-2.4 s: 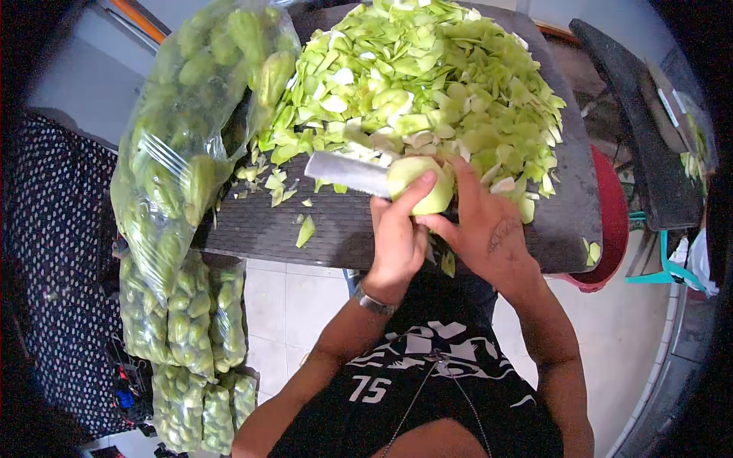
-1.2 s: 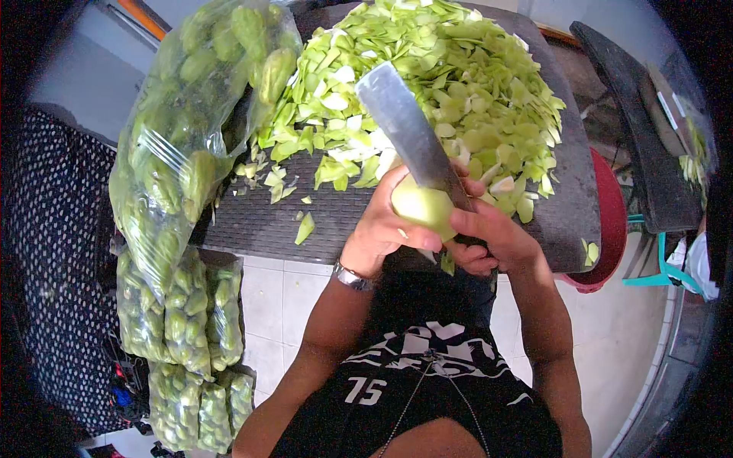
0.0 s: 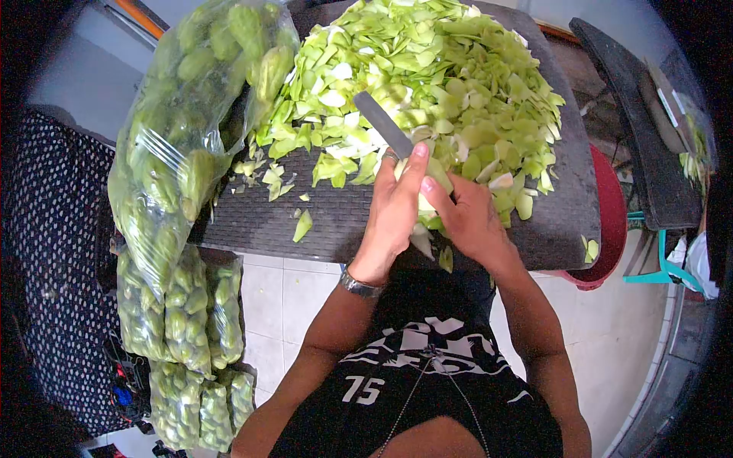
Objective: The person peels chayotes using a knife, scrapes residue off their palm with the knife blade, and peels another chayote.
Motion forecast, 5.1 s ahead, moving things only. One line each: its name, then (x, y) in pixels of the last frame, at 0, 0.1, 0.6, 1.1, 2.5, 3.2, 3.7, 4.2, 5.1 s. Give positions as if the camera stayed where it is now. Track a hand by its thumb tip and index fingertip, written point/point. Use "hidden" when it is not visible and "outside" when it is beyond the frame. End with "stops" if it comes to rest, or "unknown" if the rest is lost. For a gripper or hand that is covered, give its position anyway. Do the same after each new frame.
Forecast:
large knife with black handle: (397, 140) (391, 136) (392, 135) (387, 143) (445, 141) (461, 163) (410, 225) (409, 229) (399, 202)
peeled chayote piece: (429, 183) (428, 180) (430, 178) (429, 180) (393, 184) (396, 190) (407, 197) (415, 202) (429, 227)
left hand: (414, 143)/(421, 147) (405, 138)/(427, 148) (385, 155)/(427, 154) (409, 150)/(427, 153) (369, 158)/(402, 154) (402, 200)/(411, 176) (422, 222)/(414, 172) (441, 233)/(416, 182) (454, 258)/(448, 237)
right hand: (417, 187)/(433, 186) (410, 197)/(436, 183) (411, 205)/(436, 183) (416, 210)/(441, 182) (464, 140)/(453, 183) (449, 201)/(457, 179) (422, 235)/(449, 174) (417, 260)/(428, 173) (417, 235)/(434, 203)

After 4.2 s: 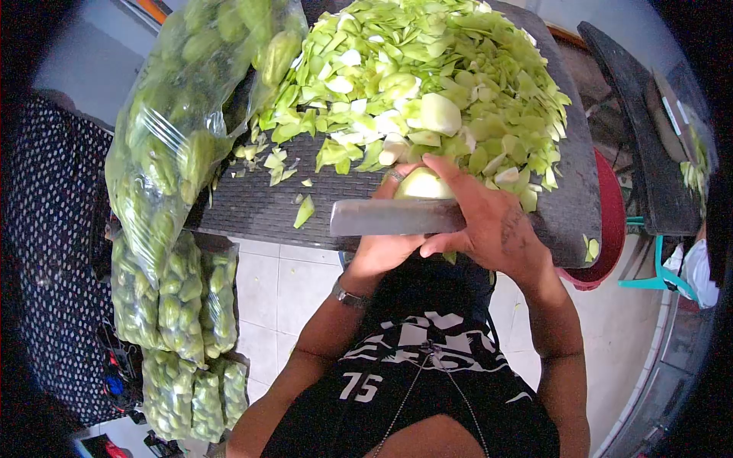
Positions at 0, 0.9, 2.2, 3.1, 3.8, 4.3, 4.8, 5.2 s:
large knife with black handle: (418, 216) (408, 189) (488, 144) (451, 219) (447, 208) (452, 218) (457, 226) (427, 185)
peeled chayote piece: (423, 190) (436, 217) (393, 184) (372, 149) (393, 157) (388, 149) (382, 146) (383, 143)
left hand: (449, 222)/(424, 171) (459, 249)/(454, 228) (370, 171)/(405, 162) (337, 124)/(370, 121) (360, 127)/(399, 117) (351, 122)/(400, 120) (344, 120)/(385, 117) (350, 118)/(385, 112)
right hand: (425, 248)/(439, 161) (425, 223)/(442, 192) (480, 158)/(486, 137) (460, 240)/(454, 186) (455, 229)/(451, 176) (459, 236)/(453, 188) (470, 240)/(456, 199) (488, 244)/(448, 198)

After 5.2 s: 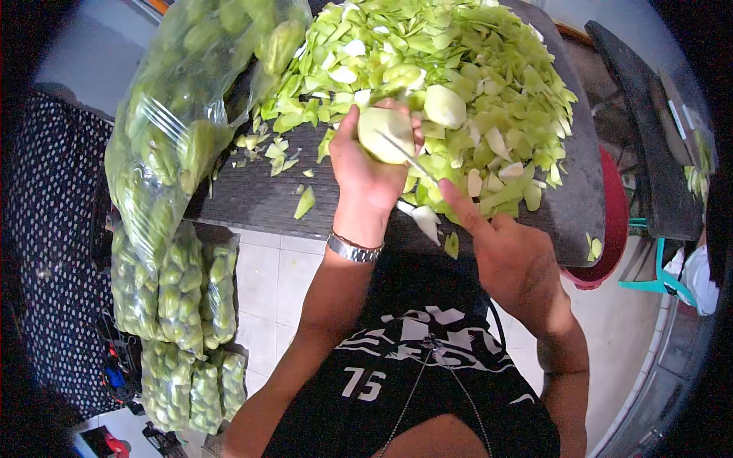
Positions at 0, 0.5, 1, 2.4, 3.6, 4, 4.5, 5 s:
large knife with black handle: (431, 177) (419, 185) (412, 174) (462, 170) (451, 200) (456, 178) (502, 162) (499, 138)
peeled chayote piece: (386, 134) (395, 141) (415, 152) (412, 160) (412, 154) (430, 171) (413, 166) (609, 181)
left hand: (353, 108)/(389, 102) (364, 117)/(397, 111) (378, 129)/(415, 124) (383, 126)/(418, 125) (369, 133)/(426, 131) (426, 141)/(455, 172) (403, 139)/(420, 135) (624, 193)/(619, 188)
right hand: (491, 239)/(451, 191) (476, 250)/(436, 196) (471, 240)/(427, 185) (476, 192)/(469, 166) (457, 188)/(438, 203) (454, 159)/(444, 188) (497, 159)/(488, 160) (489, 188)/(492, 173)

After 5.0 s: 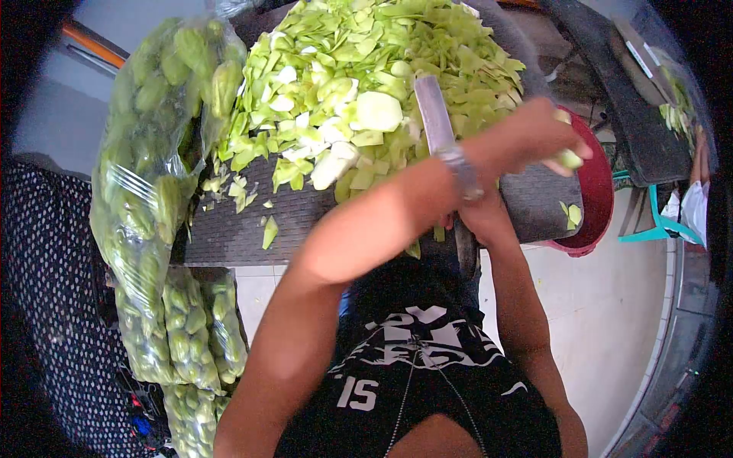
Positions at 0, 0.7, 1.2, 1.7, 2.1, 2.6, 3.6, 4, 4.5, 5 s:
large knife with black handle: (439, 128) (448, 161) (448, 162) (479, 137) (424, 136) (368, 204) (362, 210) (376, 148) (369, 138) (397, 140)
peeled chayote piece: (378, 111) (378, 111) (379, 113) (361, 151) (361, 164) (371, 173) (380, 208) (395, 221) (435, 86) hidden
left hand: (585, 151)/(580, 148) (350, 87)/(339, 81) (394, 129)/(379, 99) (367, 157)/(376, 118) (339, 134)/(370, 143) (338, 155)/(366, 156) (342, 181)/(360, 181) (358, 210)/(376, 198) (465, 99)/(439, 66) (504, 187)/(497, 177)
right hand: (438, 181)/(441, 165) (443, 169)/(438, 168) (442, 168)/(437, 167) (439, 178)/(440, 157) (419, 171)/(434, 153) (374, 233)/(394, 142) (379, 235)/(379, 183) (391, 173)/(382, 164) (435, 159)/(447, 144) (450, 143)/(456, 139)

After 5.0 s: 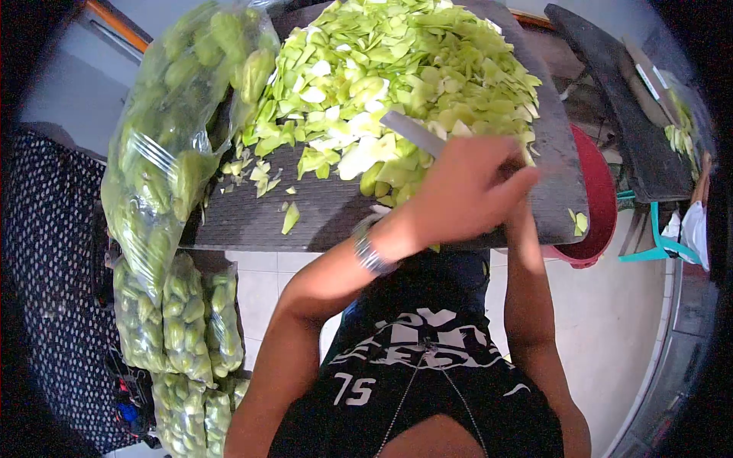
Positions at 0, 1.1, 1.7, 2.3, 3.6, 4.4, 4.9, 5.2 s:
large knife with black handle: (424, 139) (529, 147) (545, 167) (575, 170) (567, 169) (567, 170) (567, 167) (543, 183)
pile of green chayote peels: (392, 89) (400, 70) (398, 76) (399, 57) (385, 66) (376, 63) stops
left hand: (528, 180)/(520, 172) (389, 112)/(403, 96) (490, 170)/(487, 160) (428, 97)/(441, 84) (307, 90)/(319, 71) (274, 63)/(365, 50) (210, 124)/(335, 62) (210, 135)/(308, 78)
right hand: (473, 145)/(478, 143) (541, 153)/(552, 154) (554, 149)/(548, 156) (583, 154)/(558, 152) (575, 151)/(554, 156) (576, 151)/(556, 156) (576, 148)/(556, 157) (541, 159)/(525, 168)

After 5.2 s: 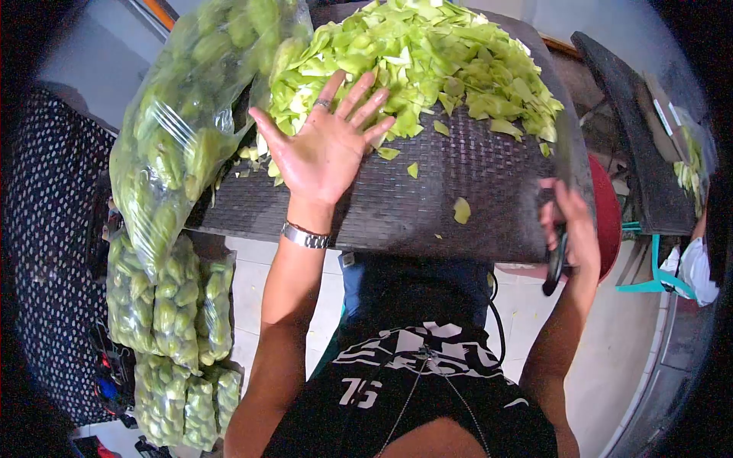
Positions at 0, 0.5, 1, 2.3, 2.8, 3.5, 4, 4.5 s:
large knife with black handle: (561, 204) (403, 208) (380, 199) (378, 192) (371, 200) (371, 211) (369, 209) (380, 160)
left hand: (245, 110)/(349, 70) (261, 117)/(338, 91) (262, 127)/(345, 96) (258, 141)/(336, 108) (249, 145)/(319, 108) (249, 143)/(317, 105) (249, 146)/(324, 106) (271, 146)/(359, 120)
right hand: (562, 180)/(544, 188) (438, 232)/(416, 193) (416, 224)/(397, 186) (410, 218)/(398, 187) (403, 221)/(393, 195) (404, 229)/(393, 206) (404, 227)/(391, 204) (382, 195)/(386, 174)

